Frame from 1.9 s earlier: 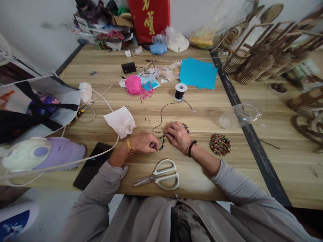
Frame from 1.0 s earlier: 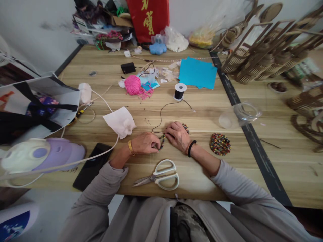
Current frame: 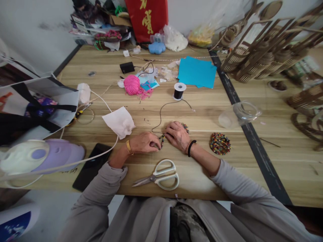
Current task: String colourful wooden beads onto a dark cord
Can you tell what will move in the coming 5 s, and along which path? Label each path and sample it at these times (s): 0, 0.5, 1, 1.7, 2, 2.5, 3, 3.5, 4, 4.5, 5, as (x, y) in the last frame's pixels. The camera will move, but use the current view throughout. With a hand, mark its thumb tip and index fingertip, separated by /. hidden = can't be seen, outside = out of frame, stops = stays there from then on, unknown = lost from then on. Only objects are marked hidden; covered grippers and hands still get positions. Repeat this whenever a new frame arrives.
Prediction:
left hand: (158, 149)/(159, 150) (159, 148)/(161, 148) (159, 148)/(161, 149) (159, 145)/(162, 145) (159, 146)/(163, 146) (159, 144)/(163, 143) (159, 144)/(163, 143) (159, 143)/(163, 141) (159, 143)/(163, 140) (161, 137)/(162, 134) (166, 137)/(164, 137)

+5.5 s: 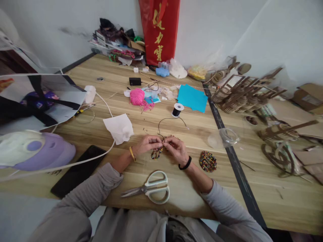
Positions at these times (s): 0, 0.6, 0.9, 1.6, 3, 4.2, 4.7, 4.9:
short strand of colourful beads: (157, 153) (160, 149) (159, 145) (162, 149) stops
dark cord: (161, 120) (162, 119) (163, 118) (166, 119) (168, 119) stops
left hand: (164, 146)/(161, 147) (164, 147)/(163, 145) (165, 145)/(164, 146) (166, 142)/(164, 146) (163, 142)/(161, 144) (163, 143)/(161, 144) (162, 145)/(163, 139) (162, 143)/(164, 144)
right hand: (164, 144)/(164, 145) (165, 141)/(166, 143) (166, 141)/(167, 143) (169, 138)/(168, 139) (164, 144)/(163, 144) (165, 145)/(165, 147) (165, 144)/(167, 145) (165, 144)/(167, 145)

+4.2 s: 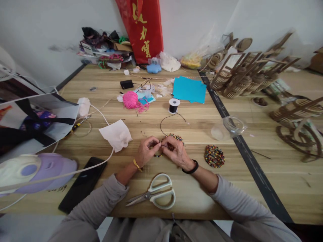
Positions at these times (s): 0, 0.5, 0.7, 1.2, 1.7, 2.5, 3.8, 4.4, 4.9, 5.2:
right hand: (163, 147)/(163, 149) (163, 146)/(165, 146) (163, 146)/(165, 147) (163, 146)/(165, 146) (162, 146)/(164, 146) (163, 148)/(163, 148) (159, 152)/(157, 151) (162, 148)/(158, 148) (162, 145)/(162, 147) (161, 145)/(162, 142)

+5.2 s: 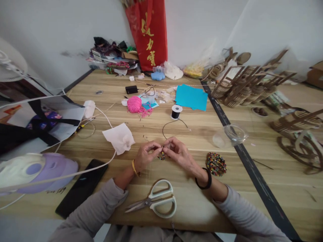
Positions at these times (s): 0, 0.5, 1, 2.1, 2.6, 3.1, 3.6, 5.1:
short strand of colourful beads: (161, 155) (160, 155) (162, 156) (161, 160) (160, 157) (160, 156) (160, 155) (158, 166)
right hand: (164, 149)/(165, 147) (165, 152)/(164, 154) (166, 151)/(165, 154) (165, 151)/(164, 154) (165, 148)/(163, 151) (164, 148)/(165, 149) (164, 149)/(164, 153) (163, 152)/(161, 153)

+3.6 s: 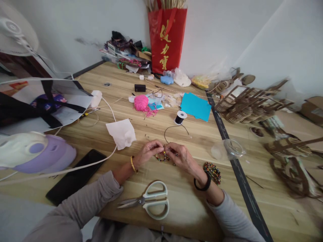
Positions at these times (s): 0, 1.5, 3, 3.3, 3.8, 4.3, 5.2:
short strand of colourful beads: (161, 156) (158, 166) (158, 162) stops

